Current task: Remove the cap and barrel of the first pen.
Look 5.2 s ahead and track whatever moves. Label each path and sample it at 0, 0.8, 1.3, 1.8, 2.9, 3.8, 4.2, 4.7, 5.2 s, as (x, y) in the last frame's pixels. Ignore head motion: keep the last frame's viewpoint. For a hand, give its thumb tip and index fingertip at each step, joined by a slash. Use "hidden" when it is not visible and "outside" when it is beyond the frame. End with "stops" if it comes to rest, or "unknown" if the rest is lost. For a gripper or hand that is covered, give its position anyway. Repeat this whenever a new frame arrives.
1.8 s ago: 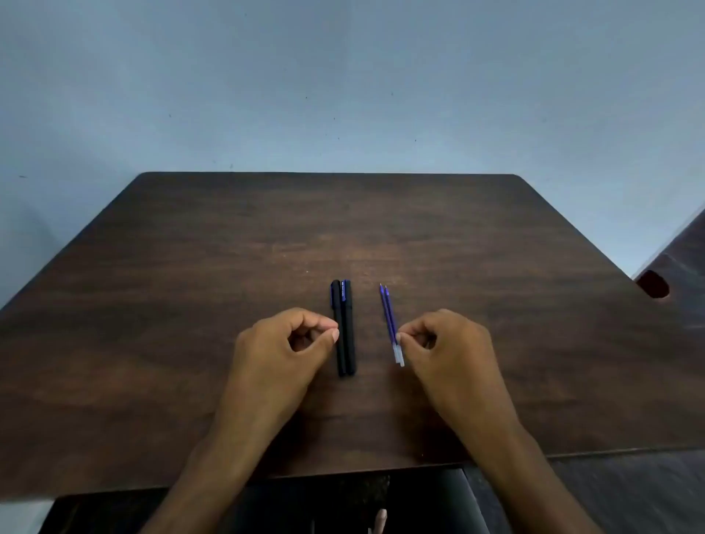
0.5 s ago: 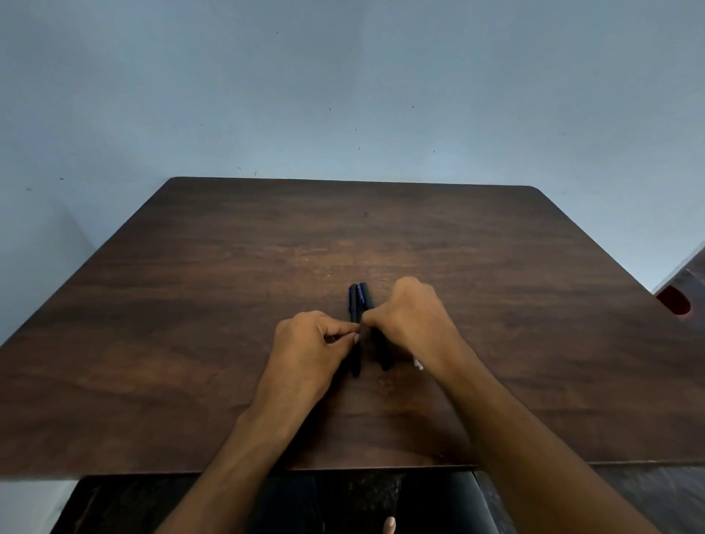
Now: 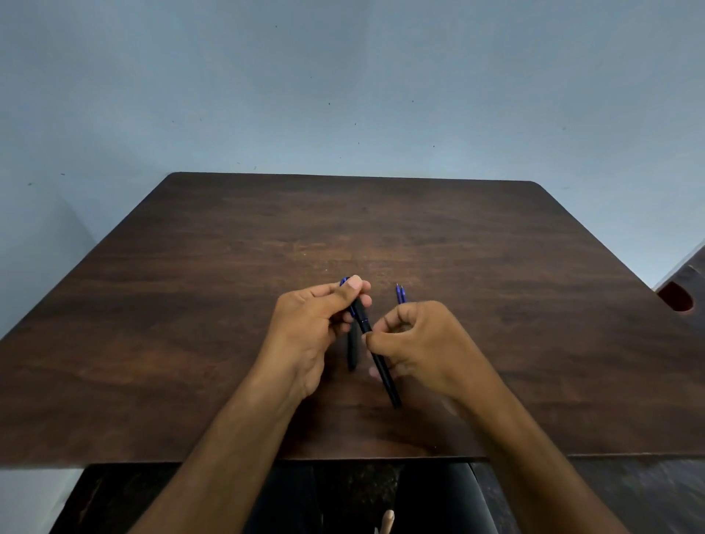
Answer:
black pen barrel: (384, 372) (369, 313) (377, 327) (405, 348) (453, 360) (430, 347) (408, 354) (411, 346) (408, 348)
black pen cap with blue clip: (355, 302) (355, 292) (359, 289) (368, 288) (378, 303) (382, 316) stops
black pen grip section with blue tip: hidden hidden hidden hidden (417, 304) (394, 289) (379, 292) (377, 291) (374, 290)
left hand: (360, 283)/(370, 290) (361, 278)/(373, 285) (363, 273)/(374, 280) (370, 270)/(362, 278) (392, 284)/(369, 289) (372, 281)/(384, 282) (377, 287)/(390, 284) (373, 272)/(384, 279) (378, 277)/(381, 282)
right hand: (366, 338)/(371, 339) (368, 297)/(359, 324) (371, 295)/(362, 331) (384, 305)/(363, 314) (426, 327)/(422, 314) (409, 316)/(403, 310) (390, 319)/(375, 324) (388, 314)/(378, 316) (386, 316)/(377, 314)

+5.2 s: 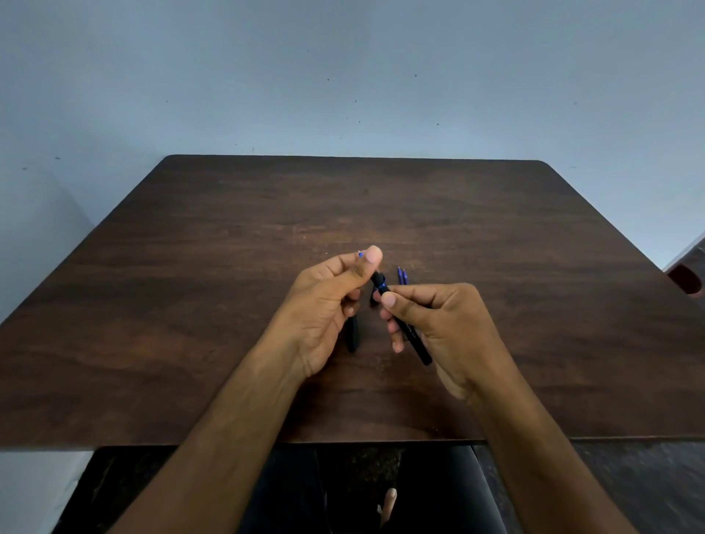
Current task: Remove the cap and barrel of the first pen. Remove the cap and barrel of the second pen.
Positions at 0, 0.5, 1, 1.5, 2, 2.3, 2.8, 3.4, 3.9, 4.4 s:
black pen barrel: (409, 330) (408, 331) (409, 331) (408, 329) (408, 330) (409, 330) (422, 334) (442, 324) stops
black pen grip section with blue tip: (373, 272) (372, 272) (374, 271) (372, 270) (370, 271) (360, 265) (359, 255) (373, 301) (375, 304) (373, 322)
blue ink refill: hidden hidden hidden hidden hidden (377, 288) (378, 287) (403, 273) stops
left hand: (378, 258)/(381, 264) (384, 263)/(379, 275) (382, 265)/(377, 272) (384, 267)/(379, 272) (378, 267)/(384, 269) (375, 255)/(365, 267) (367, 241)/(363, 256) (390, 296)/(372, 300) (395, 307)/(364, 299) (389, 304)/(362, 301)
right hand: (386, 298)/(377, 296) (386, 299)/(379, 295) (388, 299)/(379, 296) (384, 298)/(377, 294) (384, 299)/(379, 292) (385, 304)/(381, 293) (392, 297)/(387, 305) (415, 286)/(412, 299) stops

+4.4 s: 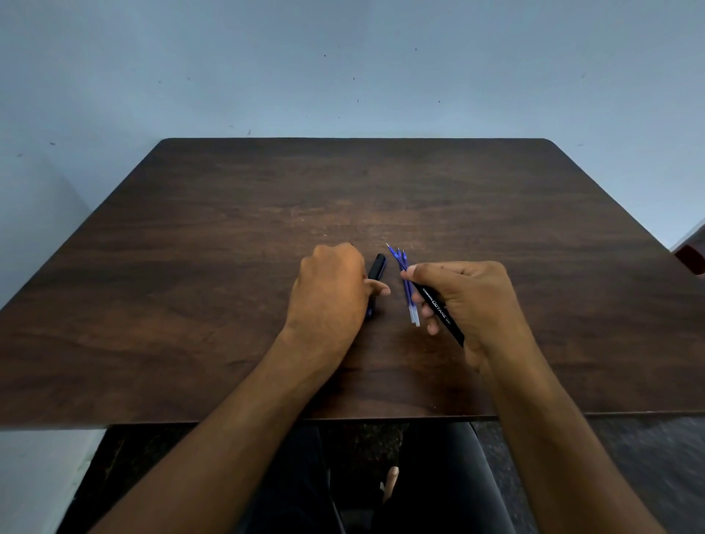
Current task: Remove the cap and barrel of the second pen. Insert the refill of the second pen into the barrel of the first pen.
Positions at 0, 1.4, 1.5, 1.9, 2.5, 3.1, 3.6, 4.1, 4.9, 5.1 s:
black pen barrel: (439, 310) (412, 303) (413, 298) (414, 296) (408, 301) (392, 301) (387, 302) (374, 297) (339, 274) (331, 276)
blue ink refill: (398, 259) (379, 249) (376, 248) (368, 247) (311, 245) (285, 293) (282, 290) (284, 252) stops
left hand: (387, 287)/(360, 284) (376, 249)/(381, 243) (375, 242)/(374, 244) (356, 239)/(363, 230) (304, 212)/(310, 212) (302, 256)/(285, 262) (301, 261)/(276, 263) (336, 238)/(324, 260) (350, 265)/(344, 253) (341, 266)/(336, 258)
right hand: (408, 270)/(407, 282) (399, 270)/(382, 275) (397, 269)/(382, 272) (397, 270)/(384, 267) (391, 274)/(376, 269) (369, 272)/(356, 269) (366, 275)/(353, 269) (378, 261)/(370, 260) (392, 249)/(395, 256) (407, 253)/(408, 259)

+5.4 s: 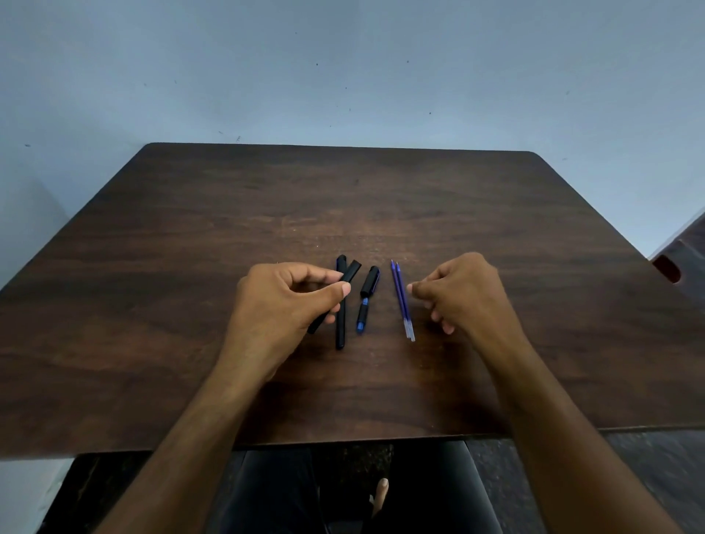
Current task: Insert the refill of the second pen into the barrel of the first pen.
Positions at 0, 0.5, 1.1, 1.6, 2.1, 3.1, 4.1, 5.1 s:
black pen barrel: (335, 295) (350, 302) (350, 302) (350, 305) (351, 302) (346, 295) (329, 288) (312, 285)
blue ink refill: (405, 301) (410, 302) (418, 302) (430, 245) (419, 242) (394, 256) (377, 266) (361, 271)
left hand: (344, 284)/(338, 275) (358, 294)/(354, 283) (358, 297)/(354, 285) (358, 300)/(354, 287) (360, 299)/(358, 284) (355, 296)/(357, 280) (338, 289)/(345, 273) (320, 286)/(330, 268)
right hand: (407, 281)/(419, 298) (403, 295)/(420, 301) (394, 298)/(421, 294) (428, 239)/(428, 252) (418, 237)/(418, 249) (380, 271)/(377, 278) (396, 256)/(393, 258) (368, 308)/(349, 302)

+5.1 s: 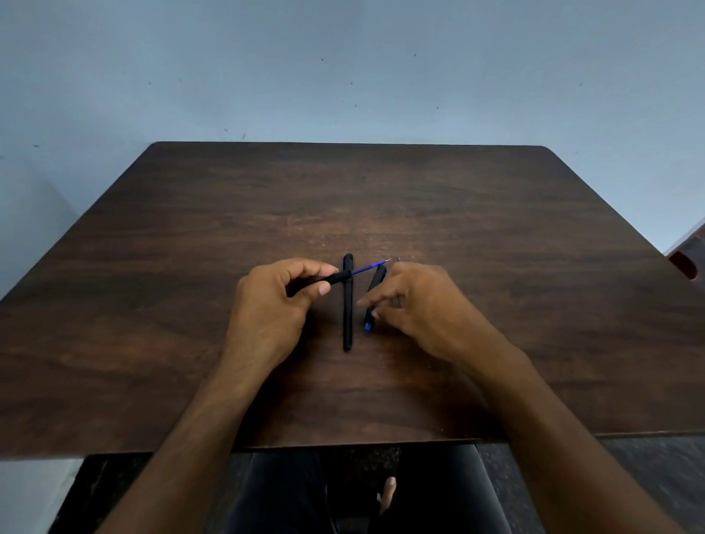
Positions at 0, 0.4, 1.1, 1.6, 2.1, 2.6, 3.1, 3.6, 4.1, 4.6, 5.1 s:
black pen grip section with blue tip: (369, 316) (375, 315) (422, 265) (408, 270) (390, 275) (384, 275) (383, 276) (377, 276) stops
right hand: (374, 307)/(355, 300) (373, 319)/(363, 311) (417, 267)/(408, 257) (406, 274)/(399, 260) (387, 281)/(381, 263) (384, 282)/(383, 261) (379, 282)/(379, 266) (392, 283)/(390, 262) (385, 279)/(389, 256) (388, 261)/(391, 278) (387, 264)/(392, 285)

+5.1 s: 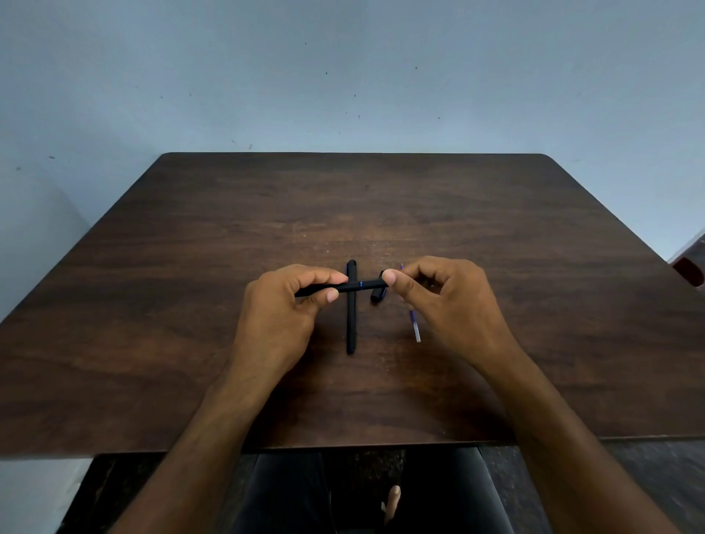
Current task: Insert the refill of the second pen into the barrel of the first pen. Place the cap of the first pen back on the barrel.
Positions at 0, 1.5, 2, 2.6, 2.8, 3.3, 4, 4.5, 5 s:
black pen barrel: (327, 288) (326, 290) (324, 290) (324, 293) (323, 292) (300, 290) (302, 287) (312, 287) (309, 292)
black pen cap with blue clip: (379, 292) (379, 292) (379, 292) (379, 292) (379, 292) (379, 291) (393, 270) (395, 275) (380, 282)
black pen grip section with blue tip: (377, 283) (376, 283) (373, 283) (372, 285) (369, 283) (349, 282) (350, 278) (360, 280) (352, 285)
left hand: (332, 291)/(344, 272) (332, 293)/(344, 274) (329, 294)/(340, 275) (327, 300)/(338, 278) (325, 297)/(336, 276) (304, 293)/(313, 273) (306, 289)/(313, 269) (315, 291)/(324, 270) (315, 296)/(324, 275)
right hand: (388, 271)/(393, 292) (387, 287)/(386, 279) (385, 287)/(383, 272) (384, 285)/(381, 278) (383, 284)/(383, 274) (382, 293)/(364, 274) (397, 264)/(385, 264) (387, 270)/(372, 264) (388, 293)/(382, 267)

